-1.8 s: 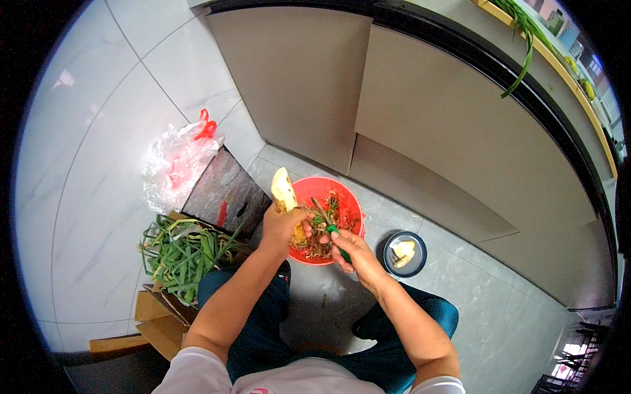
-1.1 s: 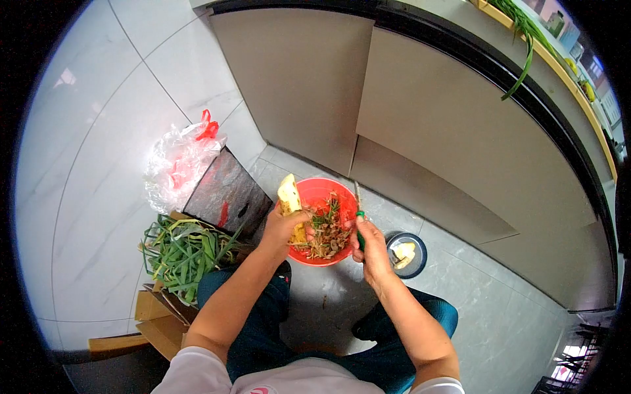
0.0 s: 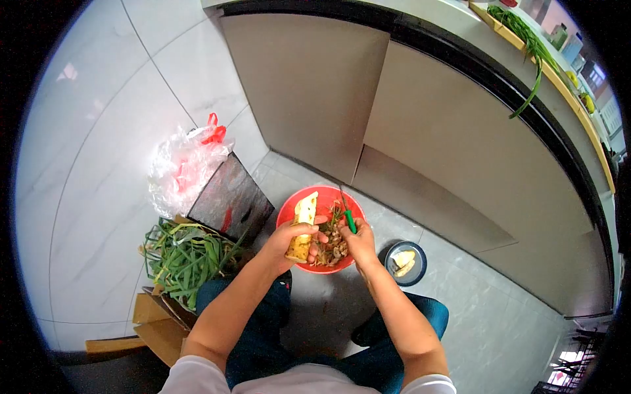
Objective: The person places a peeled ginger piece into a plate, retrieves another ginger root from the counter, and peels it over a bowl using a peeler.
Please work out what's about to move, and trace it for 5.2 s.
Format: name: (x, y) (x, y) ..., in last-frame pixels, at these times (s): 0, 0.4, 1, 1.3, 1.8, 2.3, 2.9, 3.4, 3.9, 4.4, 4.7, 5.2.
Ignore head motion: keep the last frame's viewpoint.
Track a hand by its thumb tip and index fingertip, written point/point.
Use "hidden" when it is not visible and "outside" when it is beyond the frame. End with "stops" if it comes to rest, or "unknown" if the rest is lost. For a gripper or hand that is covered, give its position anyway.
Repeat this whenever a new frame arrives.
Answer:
green-handled peeler: (348, 212) (340, 217) (337, 223) (353, 210) (348, 209) (330, 238) (351, 215) (334, 229) (355, 216) (344, 223) (352, 220) (356, 216)
left hand: (315, 227)/(325, 220) (306, 232)/(316, 221) (303, 241)/(318, 214) (303, 244)/(320, 218) (298, 226)/(322, 221) (293, 216)/(316, 232) (297, 224)/(318, 243) (299, 226)/(316, 245) (301, 226)/(318, 226) (303, 227)/(320, 221) (301, 226)/(320, 224) (302, 226)/(327, 229)
right hand: (340, 221)/(341, 226) (346, 220)/(346, 223) (340, 233)/(343, 224) (352, 219)/(353, 217) (344, 222)/(344, 228) (333, 248)/(337, 241) (355, 219)/(353, 224) (337, 237)/(341, 234) (357, 226)/(360, 225) (347, 233)/(353, 226) (357, 225)/(351, 236) (358, 221)/(357, 225)

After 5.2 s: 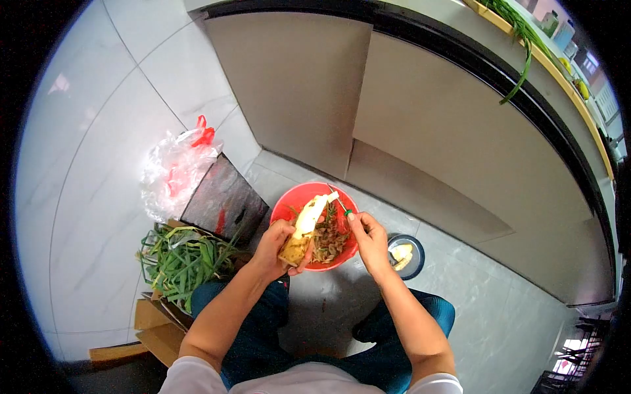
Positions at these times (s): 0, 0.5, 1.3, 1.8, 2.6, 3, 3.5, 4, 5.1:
partly peeled ginger root: (305, 230) (304, 228) (316, 235) (317, 239) (305, 229) (306, 230) (321, 236) (297, 219) (304, 226)
green-handled peeler: (348, 212) (330, 224) (348, 201) (344, 207) (336, 216) (343, 208) (347, 209) (329, 216) (344, 213)
left hand: (292, 225)/(319, 227) (293, 226)/(320, 227) (301, 228)/(332, 243) (313, 252)/(322, 240) (307, 250)/(314, 228) (309, 252)/(315, 223) (319, 264)/(324, 224) (305, 245)/(307, 216) (308, 253)/(317, 220)
right hand: (350, 217)/(350, 221) (331, 232)/(335, 231) (344, 211)/(338, 214) (338, 217)/(335, 224) (339, 224)/(342, 221) (335, 219)/(338, 221) (339, 226)/(339, 226) (334, 223)/(333, 226) (347, 218)/(347, 217)

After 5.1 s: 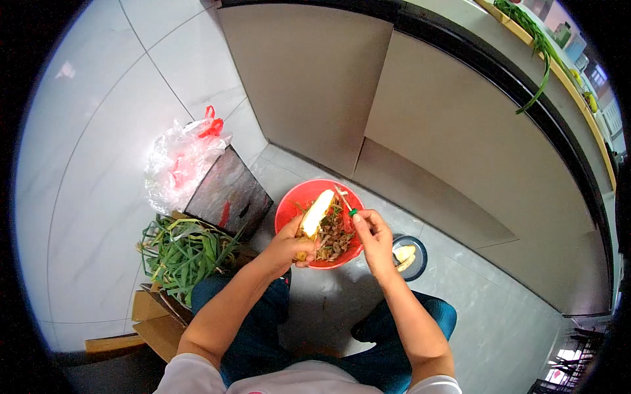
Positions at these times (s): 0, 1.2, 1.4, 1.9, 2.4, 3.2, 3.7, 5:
green-handled peeler: (352, 212) (353, 218) (344, 227) (331, 234) (352, 212) (350, 213) (352, 216) (329, 241)
left hand: (316, 251)/(325, 218) (316, 239)/(325, 225) (307, 227)/(326, 226) (311, 242)/(318, 240) (311, 243)/(322, 233) (316, 247)/(324, 234) (316, 247)/(322, 239) (302, 235)/(312, 241)
right hand: (356, 217)/(355, 216) (358, 224)/(355, 227) (347, 230)/(344, 236) (335, 243)/(339, 233) (355, 217)/(355, 219) (353, 220)/(358, 219) (354, 221)/(355, 221) (332, 249)/(334, 241)

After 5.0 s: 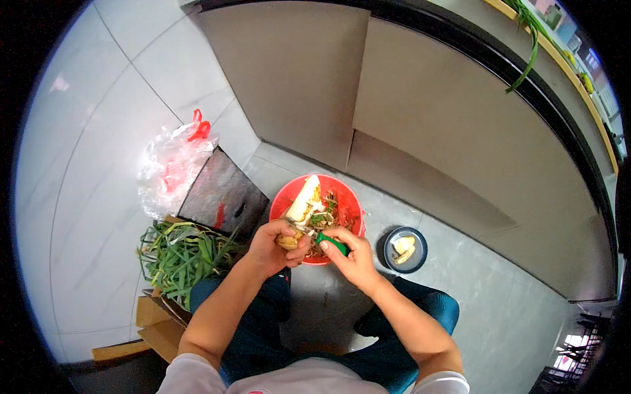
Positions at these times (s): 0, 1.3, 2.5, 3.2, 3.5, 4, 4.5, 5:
partly peeled ginger root: (299, 212) (301, 218) (307, 217) (305, 217) (315, 220) (330, 225) (325, 223) (305, 211)
green-handled peeler: (319, 236) (334, 215) (349, 207) (339, 216) (351, 200) (362, 197) (356, 203) (322, 231)
left hand: (291, 232)/(302, 238) (296, 230)/(314, 228) (298, 230)/(314, 238) (293, 225)/(313, 230) (300, 229)/(332, 227) (312, 230)/(339, 245) (310, 229)/(329, 239) (289, 222)/(306, 237)
right hand: (323, 245)/(325, 236) (339, 219)/(337, 220) (348, 218)/(355, 211) (343, 221)/(341, 224) (343, 213)/(341, 211) (349, 215)/(343, 203) (352, 212)/(349, 211) (327, 243)/(331, 231)

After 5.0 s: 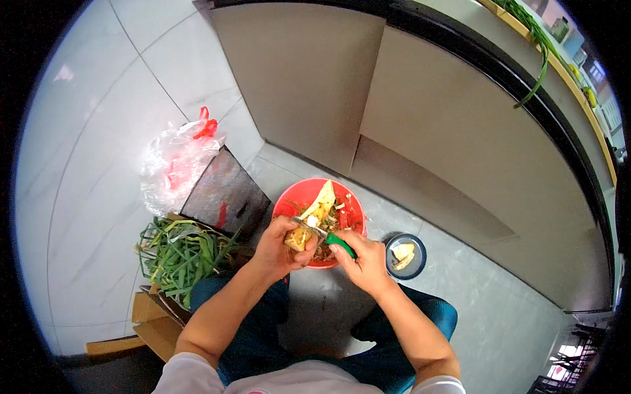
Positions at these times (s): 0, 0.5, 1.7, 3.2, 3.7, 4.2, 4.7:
green-handled peeler: (327, 236) (341, 216) (343, 221) (340, 224) (352, 215) (325, 237) (337, 226)
left hand: (294, 226)/(311, 241) (295, 223)/(312, 233) (304, 231)/(317, 222) (293, 217)/(313, 223) (294, 221)/(320, 222) (290, 219)/(313, 224) (287, 218)/(309, 224)
right hand: (332, 248)/(336, 236) (344, 226)/(349, 219) (346, 227)/(343, 227) (341, 236)/(344, 230) (352, 227)/(357, 221) (326, 247)/(329, 236) (335, 236)/(339, 226)

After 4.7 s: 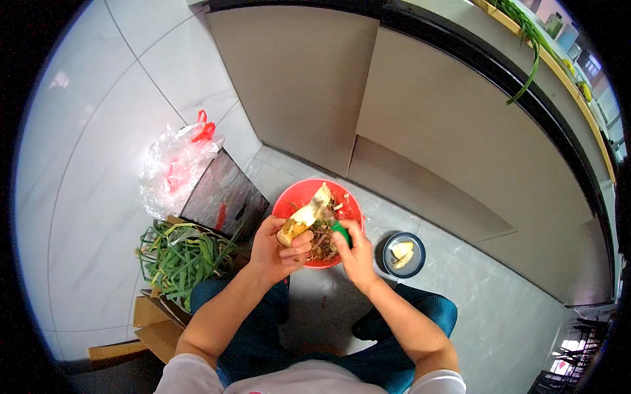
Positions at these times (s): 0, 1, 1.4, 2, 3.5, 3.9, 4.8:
partly peeled ginger root: (304, 216) (304, 217) (292, 212) (313, 207) (326, 217) (322, 217) (306, 216)
green-handled peeler: (335, 225) (346, 214) (347, 229) (363, 205) (344, 231) (356, 221) (338, 216)
left hand: (285, 218)/(307, 222) (289, 218)/(313, 230) (281, 216)/(302, 206) (292, 214)/(321, 213) (309, 222)/(333, 235) (308, 223)/(327, 219) (294, 221)/(311, 218)
right hand: (334, 234)/(337, 225) (348, 220)/(353, 218) (346, 237)/(356, 232) (355, 216)/(352, 218) (347, 240)/(353, 232) (363, 225)/(354, 230) (342, 222)/(342, 222)

